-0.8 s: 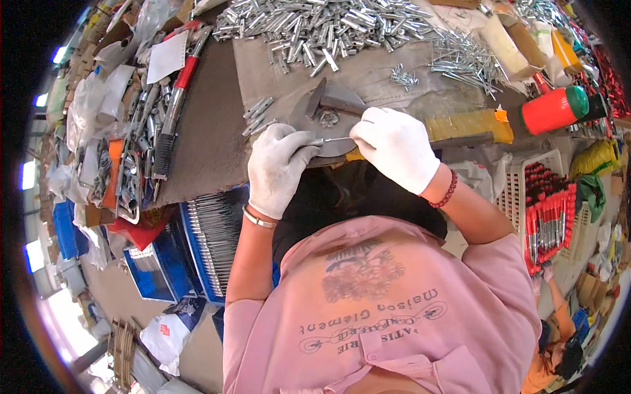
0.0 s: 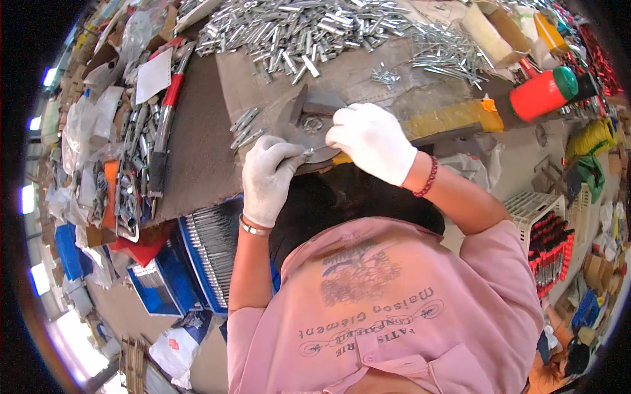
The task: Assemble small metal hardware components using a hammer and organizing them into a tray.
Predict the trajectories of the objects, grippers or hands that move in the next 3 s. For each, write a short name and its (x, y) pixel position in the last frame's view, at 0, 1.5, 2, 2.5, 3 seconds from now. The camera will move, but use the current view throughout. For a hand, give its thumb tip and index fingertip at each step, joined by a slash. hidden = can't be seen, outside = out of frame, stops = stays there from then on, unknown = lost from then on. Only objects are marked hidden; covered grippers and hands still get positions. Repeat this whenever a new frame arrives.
thin metal rod with cylindrical end fitting: (317, 149) (330, 153) (330, 152) (312, 160) (324, 157)
small metal rivet: hidden hidden (383, 103) (311, 159) (311, 160)
right hand: (338, 145)/(339, 144) (398, 99)/(389, 92) (387, 106)/(384, 103) (323, 156)/(320, 153) (348, 134)/(336, 116)

